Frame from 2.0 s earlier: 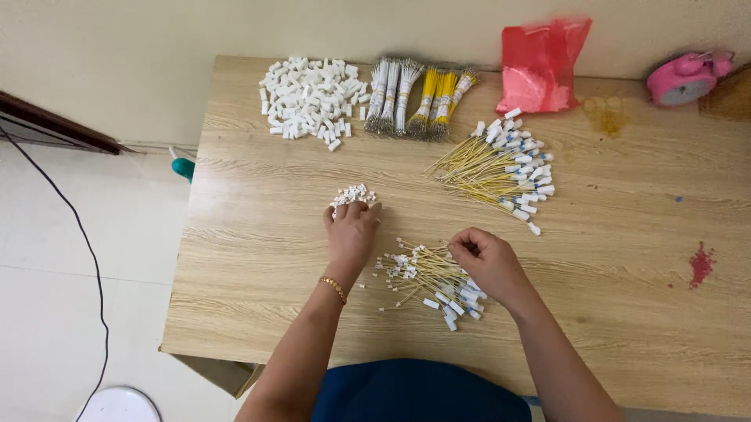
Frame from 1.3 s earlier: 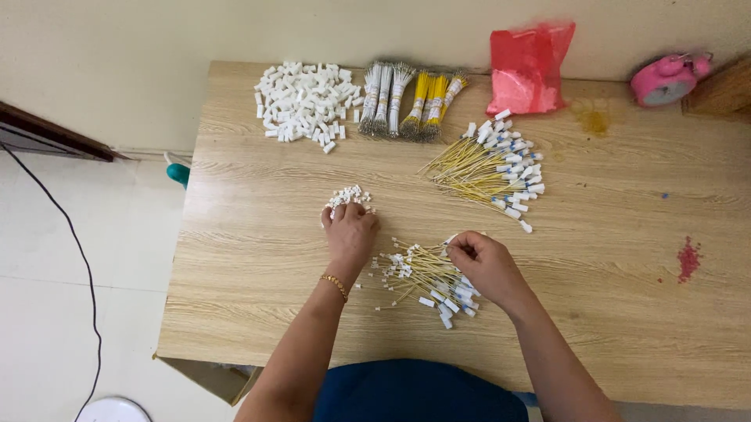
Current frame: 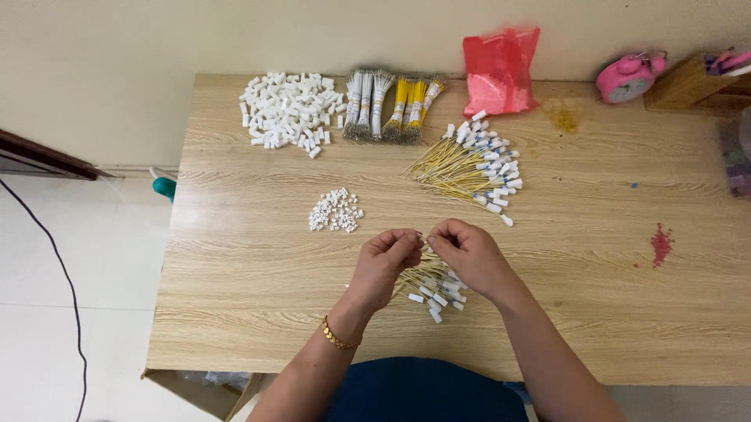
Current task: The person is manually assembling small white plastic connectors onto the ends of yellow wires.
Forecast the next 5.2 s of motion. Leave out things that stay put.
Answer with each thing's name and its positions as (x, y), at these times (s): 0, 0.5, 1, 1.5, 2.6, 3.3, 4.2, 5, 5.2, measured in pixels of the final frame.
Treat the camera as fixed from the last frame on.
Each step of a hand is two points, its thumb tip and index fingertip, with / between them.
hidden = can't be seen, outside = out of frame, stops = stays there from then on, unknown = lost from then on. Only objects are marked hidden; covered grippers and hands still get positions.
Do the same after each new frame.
left hand: (410, 236)/(418, 236) (414, 239)/(420, 241) (410, 236)/(418, 239) (409, 240)/(414, 234) (410, 245)/(414, 236) (412, 247)/(417, 238) (416, 250)/(420, 243) (391, 264)/(395, 253) (396, 256)/(397, 246)
right hand: (431, 239)/(431, 244) (431, 242)/(430, 245) (432, 240)/(434, 245) (432, 243)/(434, 247) (431, 245)/(434, 252) (434, 247)/(439, 247) (431, 252)/(438, 252) (496, 226)/(504, 218) (496, 231)/(501, 223)

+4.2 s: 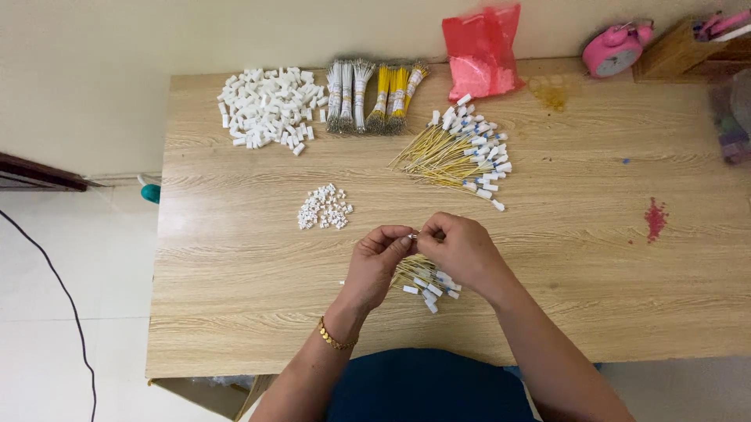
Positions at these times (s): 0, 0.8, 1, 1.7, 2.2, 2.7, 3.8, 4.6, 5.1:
yellow wire with white and blue cap: (471, 193) (464, 195) (460, 196) (432, 224) (413, 230) (414, 227) (420, 226) (415, 230) (415, 229)
left hand: (405, 240)/(409, 233) (383, 256)/(386, 244) (386, 248)/(388, 237) (423, 228)/(424, 229) (405, 234)/(409, 235) (396, 232)/(403, 228) (350, 210)/(346, 203) (390, 226)/(391, 220) (402, 234)/(409, 232)
right hand: (420, 241)/(427, 241) (488, 209)/(495, 200) (488, 214)/(492, 206) (462, 226)/(467, 217) (416, 235)/(417, 222) (419, 231)/(421, 230) (421, 228)/(423, 233) (417, 230)/(418, 235) (417, 233)/(421, 238)

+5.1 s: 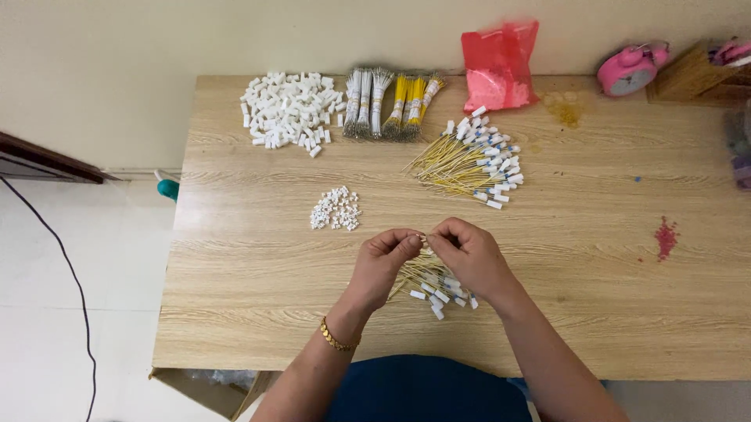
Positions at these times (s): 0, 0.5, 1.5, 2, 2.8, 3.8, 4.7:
left hand: (414, 241)/(420, 240) (413, 239)/(417, 235) (408, 240)/(415, 232) (408, 242)/(417, 234) (411, 247)/(419, 239) (395, 257)/(397, 252) (446, 244)/(445, 242)
right hand: (430, 240)/(432, 246) (429, 239)/(433, 244) (432, 242)/(435, 247) (432, 244)/(436, 247) (432, 246)/(435, 248) (465, 222)/(466, 221) (476, 238)/(465, 234)

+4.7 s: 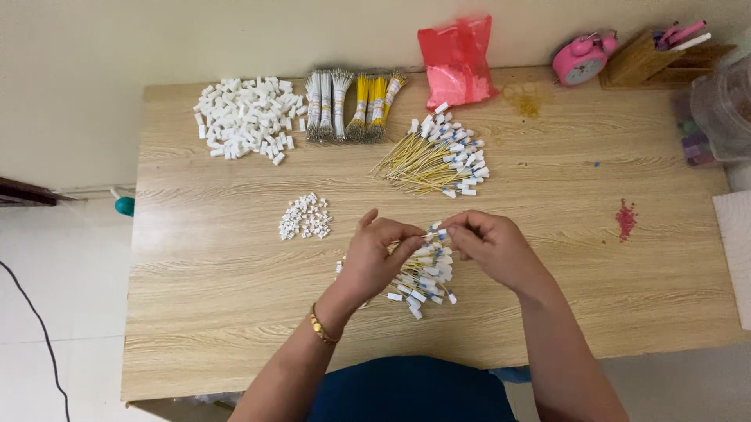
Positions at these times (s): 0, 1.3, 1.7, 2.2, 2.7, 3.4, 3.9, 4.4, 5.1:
yellow wire with white and blue cap: (427, 236) (402, 241) (400, 242) (406, 236) (412, 234) (398, 239) (401, 245) (401, 246) (395, 249)
left hand: (421, 243)/(421, 241) (384, 242)/(391, 239) (385, 240)/(390, 242) (350, 211)/(347, 206) (329, 202)/(328, 204) (379, 240)/(382, 230) (385, 248)/(390, 236) (388, 250)/(391, 239) (386, 255)/(390, 249)
right hand: (451, 235)/(441, 231) (408, 245)/(408, 243) (406, 247)/(404, 245) (409, 239)/(412, 242) (415, 235)/(418, 242) (403, 239)/(406, 244) (406, 247)/(410, 250) (406, 249)/(411, 248) (397, 249)/(398, 250)

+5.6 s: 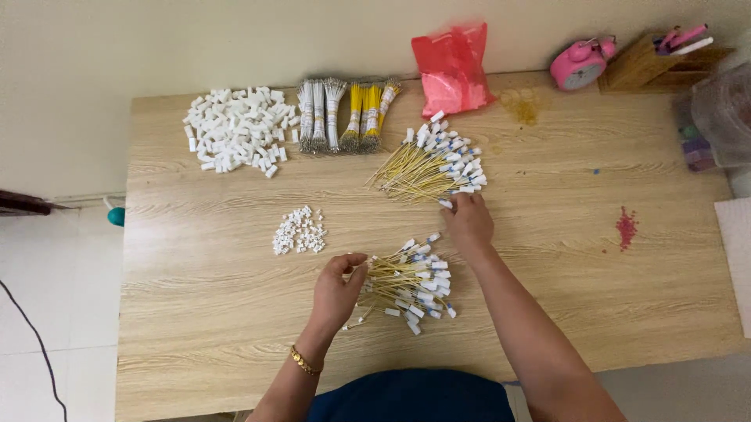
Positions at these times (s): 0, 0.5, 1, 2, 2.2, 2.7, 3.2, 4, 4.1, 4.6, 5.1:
yellow wire with white and blue cap: (422, 198) (404, 213) (416, 232) (393, 240) (395, 244) (393, 247) (408, 238) (398, 239) (394, 239) (392, 243) (393, 248)
left hand: (366, 267)/(365, 259) (394, 232)/(385, 206) (373, 245)/(375, 245) (384, 241)/(387, 237) (378, 242)/(384, 238) (385, 246)/(387, 252) (326, 206)/(322, 205) (360, 229)/(365, 228) (373, 242)/(381, 236) (383, 246)/(390, 241) (368, 240)/(377, 237)
right hand: (446, 210)/(454, 200) (430, 221)/(438, 212) (458, 230)/(467, 222) (400, 246)/(402, 246) (401, 247)/(401, 246) (399, 250)/(399, 249) (412, 244)/(409, 241) (402, 241)/(401, 243) (400, 243)/(399, 244) (398, 246)/(398, 249) (400, 250)/(404, 252)

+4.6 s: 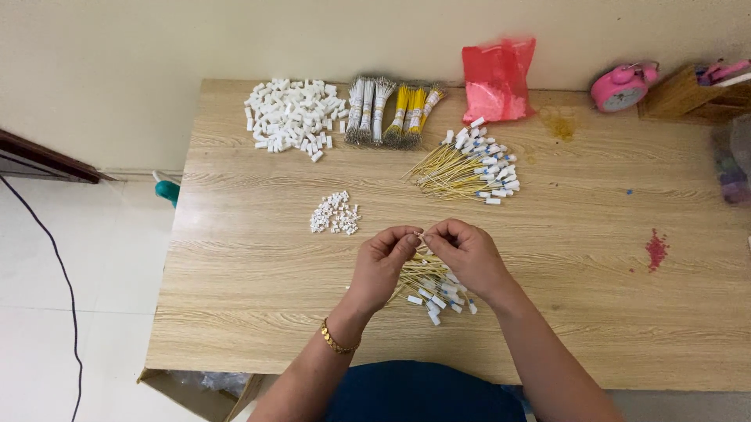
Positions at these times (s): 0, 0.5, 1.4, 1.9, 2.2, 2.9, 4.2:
small white plastic connector: hidden (409, 236) (414, 240) (418, 240) (419, 242) (420, 247) hidden
left hand: (414, 238)/(420, 235) (399, 232)/(408, 230) (403, 236)/(411, 233) (405, 238)/(413, 233) (408, 241)/(413, 235) (414, 250)/(418, 247) (390, 254)/(391, 247)
right hand: (429, 240)/(427, 243) (430, 243)/(433, 246) (429, 246)/(432, 251) (430, 248)/(436, 252) (429, 250)/(435, 253) (427, 251)/(431, 255) (470, 204)/(473, 196)

